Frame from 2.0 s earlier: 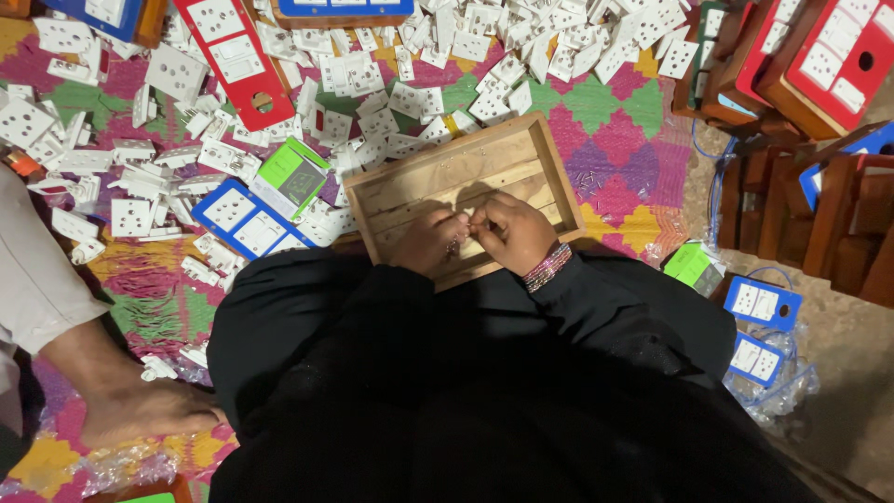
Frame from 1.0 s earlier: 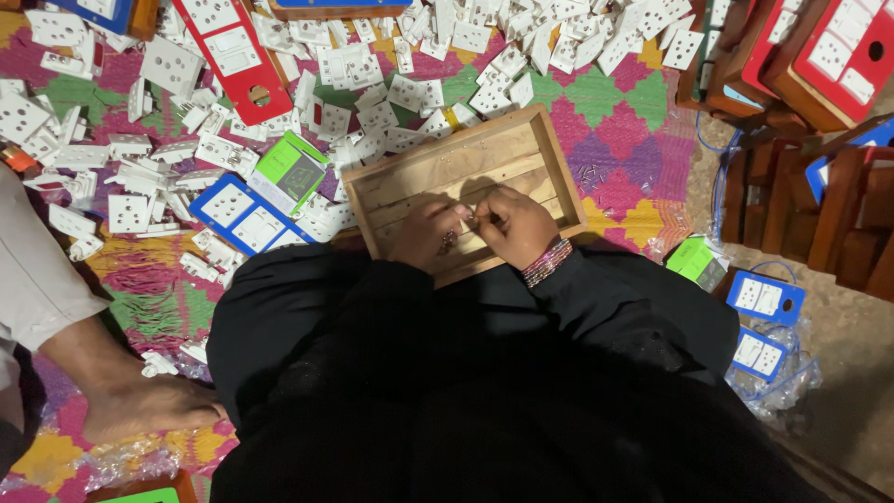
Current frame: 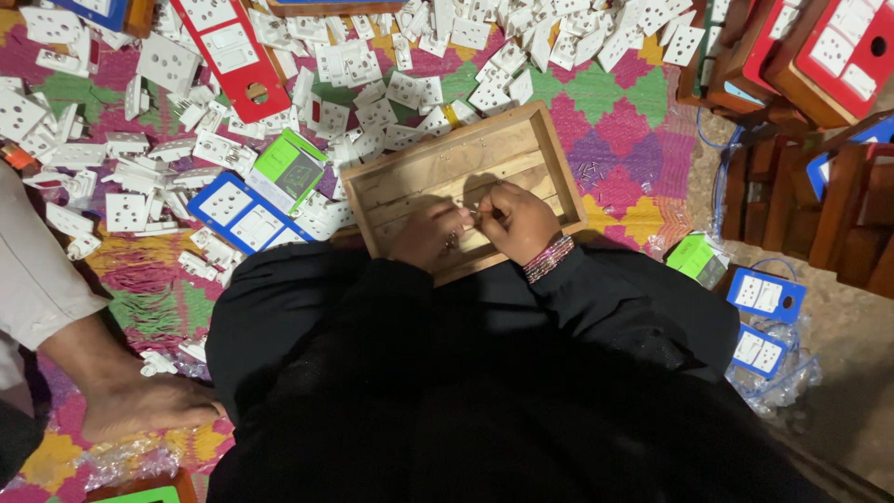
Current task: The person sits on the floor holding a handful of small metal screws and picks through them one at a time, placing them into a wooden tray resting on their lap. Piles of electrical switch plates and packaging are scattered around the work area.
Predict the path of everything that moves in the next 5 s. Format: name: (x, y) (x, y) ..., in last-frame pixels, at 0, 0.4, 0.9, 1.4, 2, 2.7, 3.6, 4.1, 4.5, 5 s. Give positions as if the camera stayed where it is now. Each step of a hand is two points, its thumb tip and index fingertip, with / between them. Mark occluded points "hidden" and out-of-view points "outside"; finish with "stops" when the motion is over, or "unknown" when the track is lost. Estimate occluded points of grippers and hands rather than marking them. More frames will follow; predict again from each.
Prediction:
wooden tray: (464, 191) (464, 191) (464, 191) (464, 194) (468, 178) (406, 281) (366, 376) (351, 382) (357, 411) (357, 411)
handful of small metal screws: (451, 240) (447, 237) (441, 232) (435, 223) (423, 215) (316, 335) (315, 406) (325, 380) (339, 375) (365, 373)
single small metal screw: hidden hidden hidden hidden hidden hidden hidden hidden (379, 443) (375, 424)
left hand: (462, 211)/(465, 224) (466, 216)/(464, 225) (446, 199)/(452, 217) (435, 188)/(443, 206) (421, 175)/(427, 196) (282, 305)/(309, 317) (277, 375)/(301, 384) (297, 350)/(319, 360) (307, 348)/(333, 356) (330, 349)/(359, 354)
right hand: (481, 214)/(489, 212) (477, 220)/(486, 216) (502, 208)/(498, 199) (480, 272)/(474, 252) (484, 248)/(467, 227) (438, 357)/(414, 345) (400, 440)/(383, 425) (409, 437)/(379, 433) (398, 451)/(406, 432) (391, 462)/(375, 456)

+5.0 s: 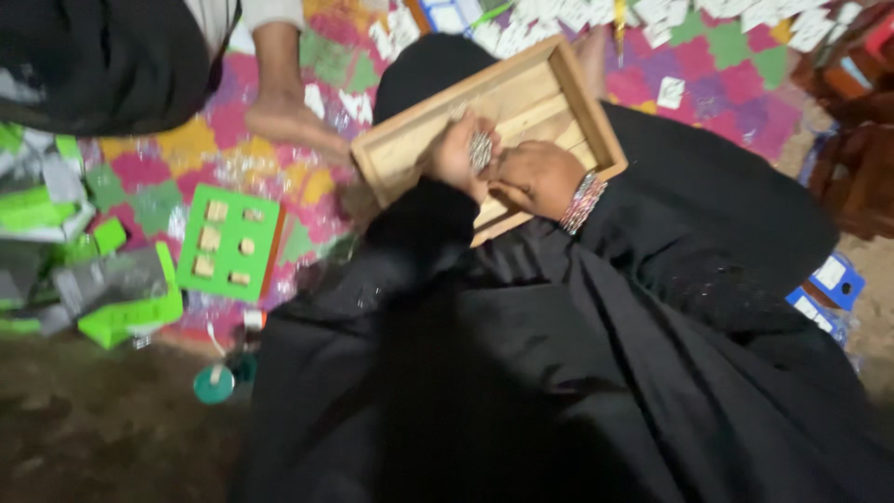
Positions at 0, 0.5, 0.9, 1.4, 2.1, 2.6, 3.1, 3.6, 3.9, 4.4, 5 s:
handful of small metal screws: (481, 151) (478, 156) (465, 165) (478, 171) (480, 171) stops
single small metal screw: (488, 169) (491, 154) (493, 143) hidden hidden hidden hidden (512, 151) stops
left hand: (467, 114)/(485, 130) (470, 126)/(487, 136) (482, 140)/(491, 142) (491, 144)/(489, 148) (492, 146)/(493, 150) (494, 145)/(493, 151) (493, 149)/(495, 157) (497, 149)/(504, 156) (500, 156)/(505, 157) (491, 159)/(507, 152) (491, 159)/(508, 152)
right hand: (496, 190)/(488, 177) (491, 173)/(486, 168) (500, 136)/(493, 136) (503, 143)/(494, 143) (501, 152)/(499, 149) (504, 154)/(506, 154) (508, 154)/(508, 154) (525, 152)/(524, 151) stops

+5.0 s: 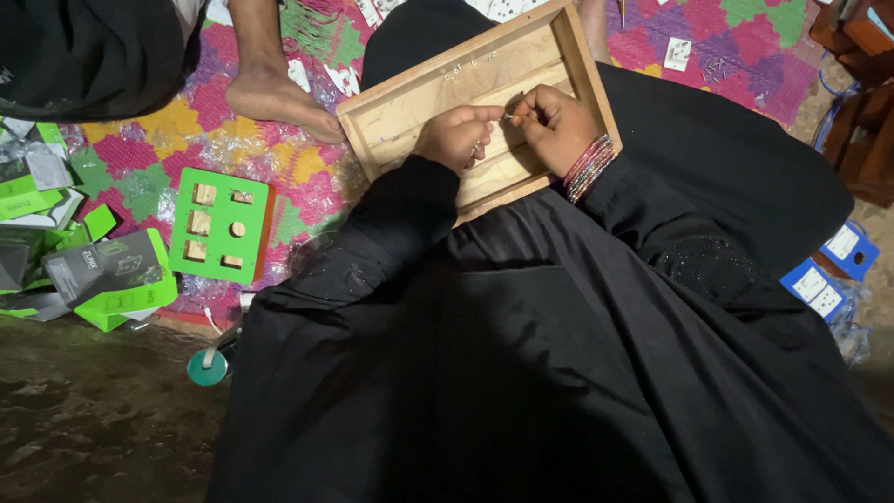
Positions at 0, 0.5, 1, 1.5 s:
single small metal screw: (510, 116) (509, 119) (508, 119) (524, 102)

